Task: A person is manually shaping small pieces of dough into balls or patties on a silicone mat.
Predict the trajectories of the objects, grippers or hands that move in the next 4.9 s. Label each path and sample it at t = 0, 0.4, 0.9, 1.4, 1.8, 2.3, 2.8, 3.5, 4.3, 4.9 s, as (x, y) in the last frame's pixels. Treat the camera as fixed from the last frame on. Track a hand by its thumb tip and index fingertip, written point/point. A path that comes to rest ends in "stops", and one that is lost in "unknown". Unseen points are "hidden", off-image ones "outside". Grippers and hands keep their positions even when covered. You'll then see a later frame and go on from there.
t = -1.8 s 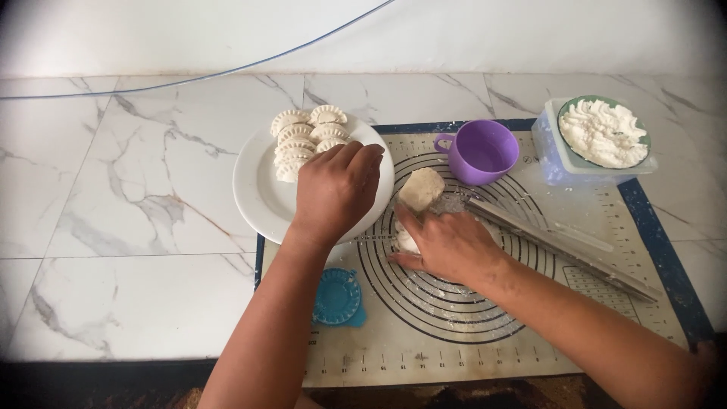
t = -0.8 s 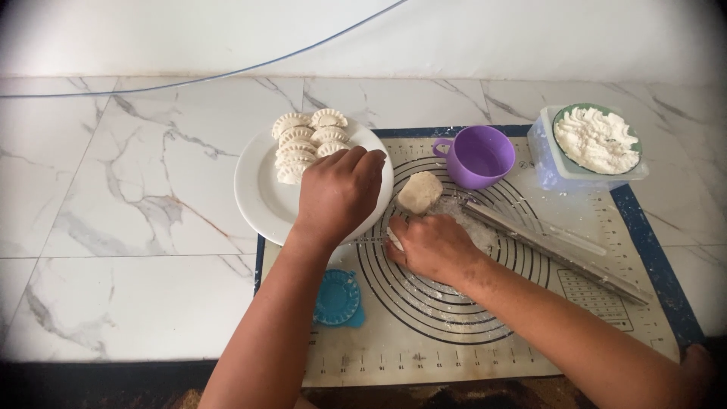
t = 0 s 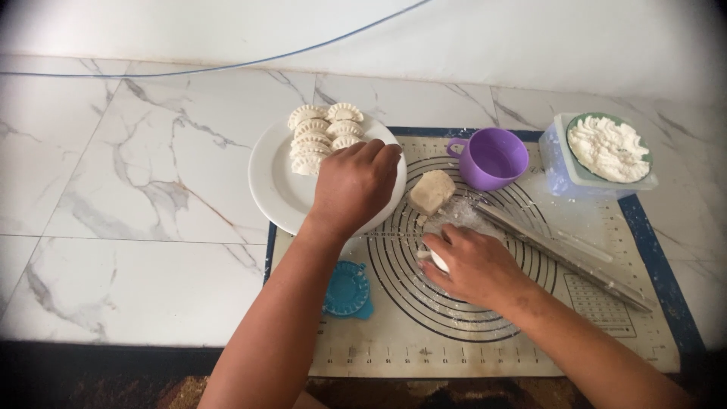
small white floury dough lump: (440, 260) (431, 256) (431, 239) (431, 239) hidden hidden hidden hidden (428, 238) (442, 253)
left hand: (387, 157)/(391, 159) (387, 158)/(388, 163) (388, 157)/(387, 163) (384, 157)/(386, 161) (382, 157)/(383, 160) (384, 158)/(384, 161) (387, 158)/(386, 163) (374, 156)/(379, 170) (383, 159)/(384, 163) (384, 157)/(382, 161)
right hand: (422, 262)/(424, 241) (424, 251)/(420, 242) (424, 226)/(420, 216) (424, 231)/(426, 225) (403, 219)/(404, 210) (402, 234)/(408, 227) (405, 228)/(408, 228) (436, 295)/(447, 271) (420, 235)/(419, 229) (397, 233)/(398, 234)

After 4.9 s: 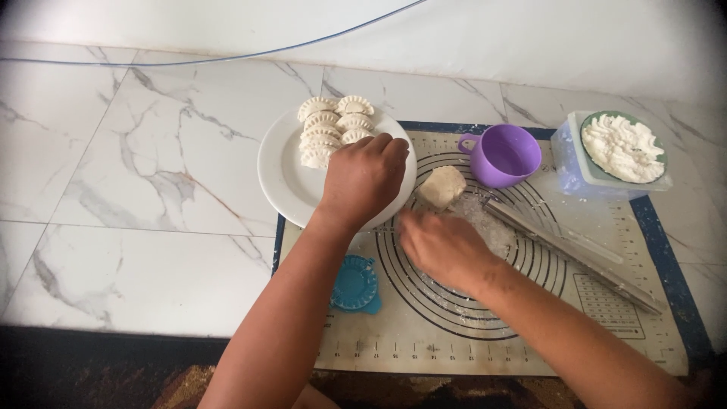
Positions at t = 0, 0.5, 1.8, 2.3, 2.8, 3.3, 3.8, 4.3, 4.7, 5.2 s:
small white floury dough lump: (451, 252) (464, 266) (396, 233) (464, 207) (454, 223) (456, 240) (506, 214) (483, 203) (493, 208) (482, 194)
left hand: (395, 154)/(393, 158) (391, 153)/(389, 159) (377, 142)/(381, 145) stops
right hand: (406, 230)/(406, 232) (461, 253)/(462, 262) (396, 242)/(393, 233) (456, 215)/(466, 211) (451, 217)/(461, 213) (454, 241)/(456, 226) (511, 184)/(492, 195) (481, 173)/(472, 186) (488, 166)/(491, 197) (488, 167)/(467, 169)

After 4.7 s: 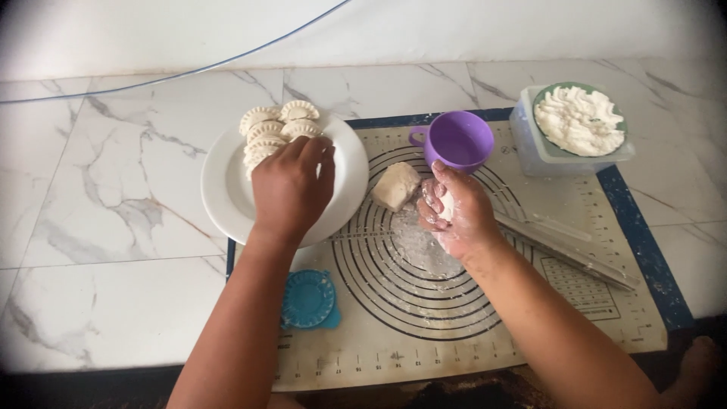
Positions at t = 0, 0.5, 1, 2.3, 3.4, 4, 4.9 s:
small white floury dough lump: (446, 204) (432, 191) (476, 183) (433, 201) (405, 218) (424, 203) (425, 216)
right hand: (436, 161)/(443, 193) (434, 163)/(416, 167) (469, 152)/(463, 161) (426, 209)/(439, 190) (405, 224)/(405, 210) (422, 211)/(422, 201) (384, 212)/(388, 172)

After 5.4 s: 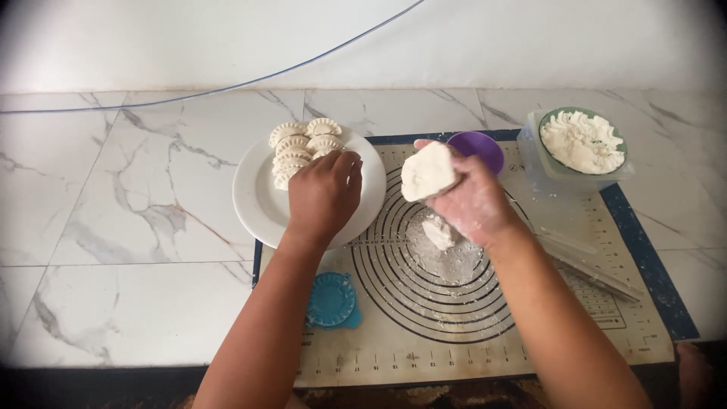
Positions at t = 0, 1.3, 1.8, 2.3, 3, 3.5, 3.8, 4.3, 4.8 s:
larger beige dough piece: (428, 172) (479, 198) (489, 135) (469, 154) (465, 162) (488, 136) (501, 125) (497, 121) (491, 130)
left hand: (350, 166)/(354, 163) (351, 167)/(357, 165) (356, 169)/(362, 170) (365, 179)/(369, 182) (367, 179)/(372, 179) stops
right hand: (448, 159)/(421, 146) (504, 162)/(474, 175) (471, 149)/(479, 121) (471, 173)/(473, 150) (476, 174)/(476, 161) (483, 144)/(494, 112) (496, 142)/(510, 108) (492, 136)/(512, 98) (489, 138)/(503, 110)

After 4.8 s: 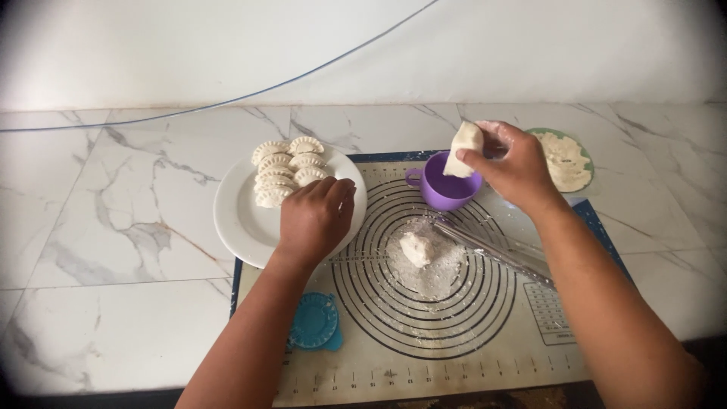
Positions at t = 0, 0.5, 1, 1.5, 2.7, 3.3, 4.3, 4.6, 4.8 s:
larger beige dough piece: (463, 150) (491, 139) (463, 158) (432, 195) (448, 193) (425, 162) (441, 191) (445, 187) (438, 176)
right hand: (461, 158)/(475, 131) (518, 114)/(491, 117) (477, 127)/(463, 126) (434, 155)/(430, 170) (462, 146)/(445, 166) (454, 149)/(418, 147) (451, 158)/(435, 165) (457, 154)/(437, 160) (466, 153)/(433, 152)

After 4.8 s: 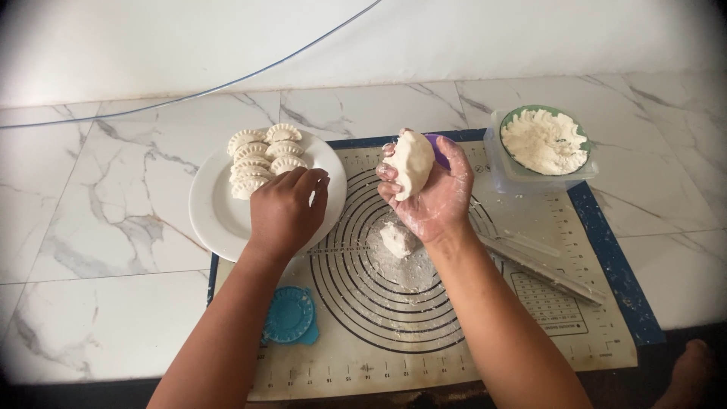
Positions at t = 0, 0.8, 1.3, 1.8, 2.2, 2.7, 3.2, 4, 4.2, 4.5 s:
larger beige dough piece: (411, 162) (414, 163) (414, 162) (417, 162) (416, 162) (418, 163) (426, 176) (429, 153) (419, 164) (413, 177)
right hand: (439, 137)/(407, 137) (442, 144)/(407, 137) (440, 144)/(407, 139) (441, 143)/(412, 138) (444, 142)/(409, 138) (444, 141)/(406, 139) (438, 138)/(421, 153) (460, 127)/(414, 130) (436, 136)/(416, 128) (415, 148)/(411, 150)

